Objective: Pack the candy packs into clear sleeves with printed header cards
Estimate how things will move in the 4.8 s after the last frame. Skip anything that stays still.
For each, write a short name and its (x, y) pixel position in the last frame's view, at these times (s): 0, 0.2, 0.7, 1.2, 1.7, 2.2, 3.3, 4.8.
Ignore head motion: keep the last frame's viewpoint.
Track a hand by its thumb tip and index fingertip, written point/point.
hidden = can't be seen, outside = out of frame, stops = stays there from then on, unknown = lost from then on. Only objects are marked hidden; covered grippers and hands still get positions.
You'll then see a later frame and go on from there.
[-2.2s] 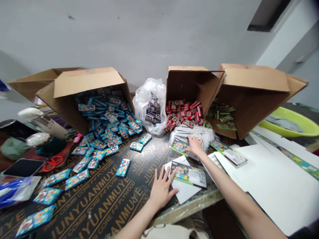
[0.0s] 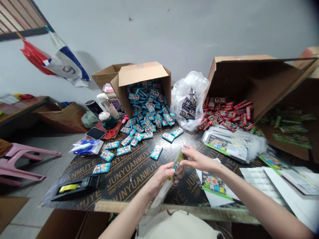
clear sleeve with green and black printed card: (169, 181) (168, 181) (172, 171) (173, 159) (178, 172) (180, 183) (182, 185) (153, 181)
bunch of loose blue candy packs: (115, 152) (115, 152) (115, 152) (115, 152) (115, 152) (115, 152) (115, 152) (123, 150)
left hand: (175, 170)/(180, 162) (175, 169)/(181, 168) (169, 161)/(173, 161) (171, 167)/(170, 160) (169, 152)/(175, 155) (180, 165)/(181, 162) (181, 168)/(182, 166) (122, 149)/(118, 145)
right hand: (179, 164)/(181, 166) (180, 167)/(179, 161) (175, 154)/(172, 156) (175, 168)/(175, 162) (185, 152)/(180, 154) (188, 161)/(185, 159) (186, 167)/(183, 165) (144, 166)/(142, 161)

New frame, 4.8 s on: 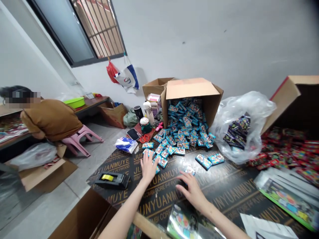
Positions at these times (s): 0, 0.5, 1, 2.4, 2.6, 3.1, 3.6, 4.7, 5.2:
white plastic bag of purple candy packs: (241, 126) (241, 126) (241, 126) (234, 126) (230, 124) (238, 106) (241, 131) (231, 123) (234, 129)
bunch of loose blue candy packs: (157, 159) (175, 166) (193, 162) (210, 176) stops
left hand: (156, 157)/(152, 151) (165, 149)/(161, 145) (166, 140)/(165, 136) (233, 143)/(235, 135) (228, 146)/(223, 134) (227, 142)/(228, 134) unknown
right hand: (177, 187)/(175, 180) (179, 172)/(179, 159) (187, 176)/(178, 170) (243, 98)/(246, 97) (244, 98)/(247, 102) unknown

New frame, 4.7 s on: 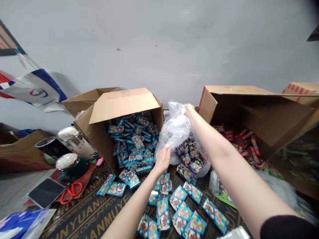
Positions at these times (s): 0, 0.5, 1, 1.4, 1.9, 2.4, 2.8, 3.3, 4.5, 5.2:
white plastic bag of purple candy packs: (179, 135) (183, 144) (196, 125) (199, 129) (196, 132) stops
blue candy pack: (195, 226) (195, 226) (195, 226) (195, 226) (195, 226) (195, 226) outside outside outside outside
left hand: (171, 148)/(172, 144) (169, 159)/(171, 158) (172, 146)/(174, 141) (118, 179)/(111, 174) (145, 213)/(132, 192) outside outside outside outside outside

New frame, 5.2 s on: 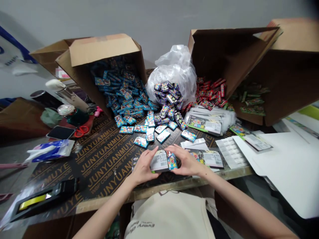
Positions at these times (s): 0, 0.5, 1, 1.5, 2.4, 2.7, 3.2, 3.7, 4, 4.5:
clear sleeve with green and black printed card: (152, 162) (144, 161) (143, 164) (144, 163) (147, 158) (149, 162) (139, 158) (143, 154) (152, 159) (150, 160)
blue candy pack: (171, 160) (164, 154) (164, 154) (162, 154) (166, 151) hidden hidden hidden hidden hidden
purple candy pack: hidden (184, 128) (167, 144) (176, 154) (171, 143) (171, 143) (168, 144) (164, 145) hidden hidden
left hand: (157, 172)/(157, 147) (160, 165)/(154, 143) (161, 147)/(163, 148) (165, 165)/(162, 152) (155, 163)/(153, 143) (155, 166)/(156, 148) (148, 162)/(148, 140) (154, 158)/(149, 135) (161, 159)/(159, 139) (164, 163)/(163, 146)
right hand: (175, 170)/(167, 149) (177, 141)/(177, 129) (169, 150)/(170, 133) (178, 162)/(175, 145) (168, 148)/(165, 149) (167, 153)/(169, 153) (171, 154)/(168, 137) (166, 162)/(168, 137) (190, 126)/(195, 116) (207, 108)/(208, 104)

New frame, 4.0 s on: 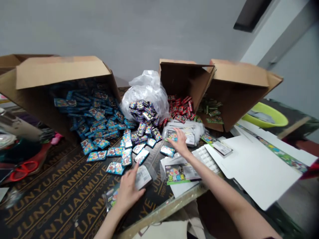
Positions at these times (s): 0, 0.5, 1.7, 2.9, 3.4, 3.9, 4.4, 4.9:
clear sleeve with green and black printed card: (130, 187) (128, 188) (133, 187) hidden hidden (141, 175) (124, 191) (130, 184)
red candy pack: hidden (181, 118) (153, 179) hidden hidden (151, 169) (151, 170) (151, 172)
green candy pack: hidden hidden hidden hidden hidden (196, 117) (150, 161) (156, 170)
left hand: (140, 184)/(136, 161) (144, 188)/(141, 167) (139, 196)/(134, 166) unknown
right hand: (166, 142)/(170, 131) (180, 122)/(181, 118) (157, 193)/(151, 164) (206, 115)/(217, 114) (204, 116)/(208, 116) (198, 118)/(199, 116) (157, 179)/(150, 173) (159, 181)/(157, 159)

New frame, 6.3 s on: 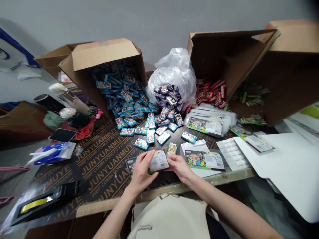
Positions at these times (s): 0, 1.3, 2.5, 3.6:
clear sleeve with green and black printed card: (150, 163) (166, 154) (171, 165) (173, 163)
green candy pack: (172, 150) (165, 133) hidden hidden
left hand: (155, 169)/(154, 151) (165, 147)/(154, 136) (167, 145)/(165, 141) (168, 146)/(173, 144)
right hand: (166, 159)/(163, 162) (175, 134)/(172, 130) (178, 140)/(175, 141) (191, 142)/(187, 142)

